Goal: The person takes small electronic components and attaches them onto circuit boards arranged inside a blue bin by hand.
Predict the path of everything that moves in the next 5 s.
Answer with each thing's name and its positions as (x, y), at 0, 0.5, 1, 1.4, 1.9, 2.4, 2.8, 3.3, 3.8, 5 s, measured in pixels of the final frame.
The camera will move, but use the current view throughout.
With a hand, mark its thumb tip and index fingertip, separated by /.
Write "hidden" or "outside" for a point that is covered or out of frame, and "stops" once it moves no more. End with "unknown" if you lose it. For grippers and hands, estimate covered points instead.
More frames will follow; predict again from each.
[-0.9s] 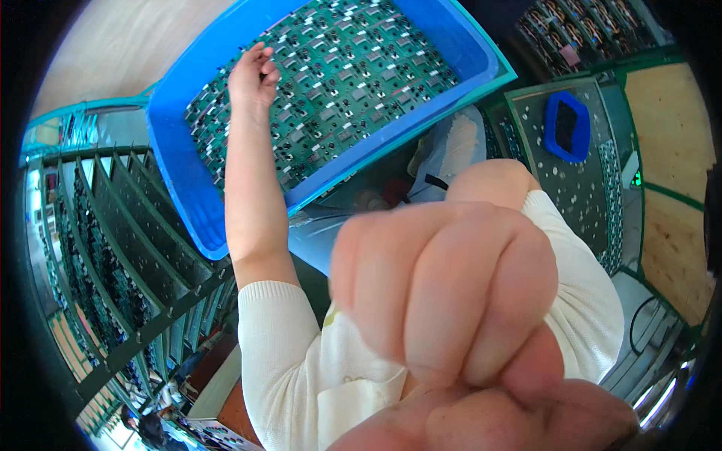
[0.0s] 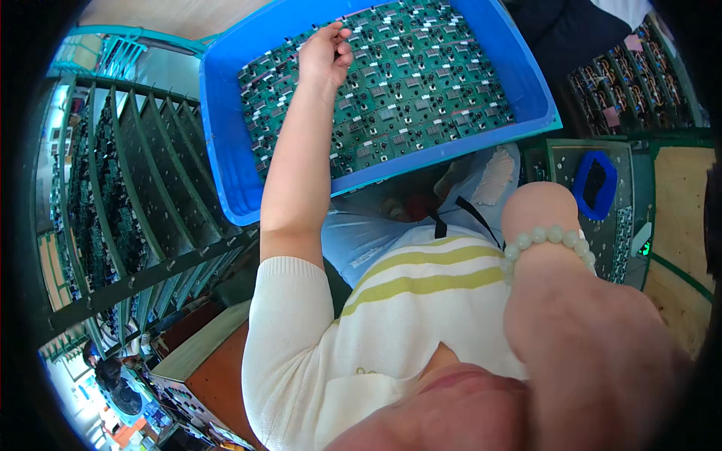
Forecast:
handful of small black electronic components: (336, 53) (325, 58) (290, 57) (280, 64) (294, 65) (324, 64) (325, 65) (329, 61) hidden hidden
left hand: (330, 33)/(334, 30) (320, 32)/(323, 31) (281, 42)/(280, 36) (276, 52)/(271, 44) (289, 50)/(290, 39) (320, 41)/(325, 36) (325, 42)/(330, 37) (327, 40)/(333, 36) (224, 54)/(236, 69) (458, 72)/(454, 68)
right hand: (641, 348)/(612, 368) (584, 373)/(576, 377) (467, 123)/(463, 109) outside outside (499, 120)/(492, 108) (496, 129)/(494, 112) (498, 122)/(494, 109) (495, 119)/(492, 107) (481, 63)/(453, 58)

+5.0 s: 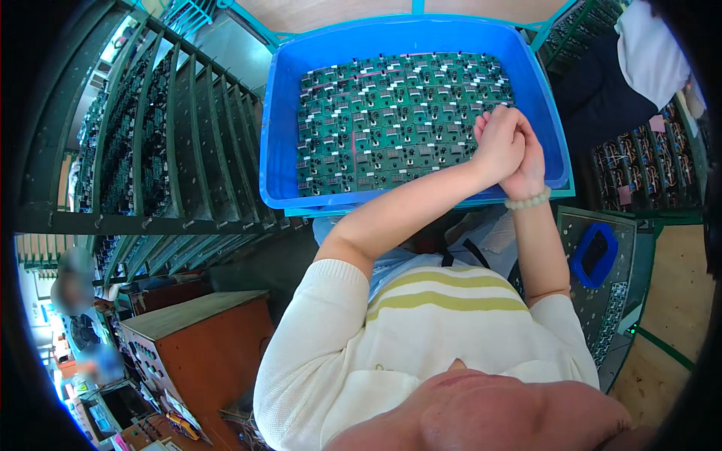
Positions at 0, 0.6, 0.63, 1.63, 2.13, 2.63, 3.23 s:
left hand: (500, 125)/(498, 120) (516, 163)/(536, 164) (508, 161)/(530, 161) (408, 152)/(409, 120) unknown
right hand: (521, 122)/(500, 112) (526, 137)/(523, 129) (542, 143)/(541, 132) (609, 250)/(607, 252) (508, 97)/(505, 71) (494, 96)/(489, 76) (494, 95)/(489, 73)

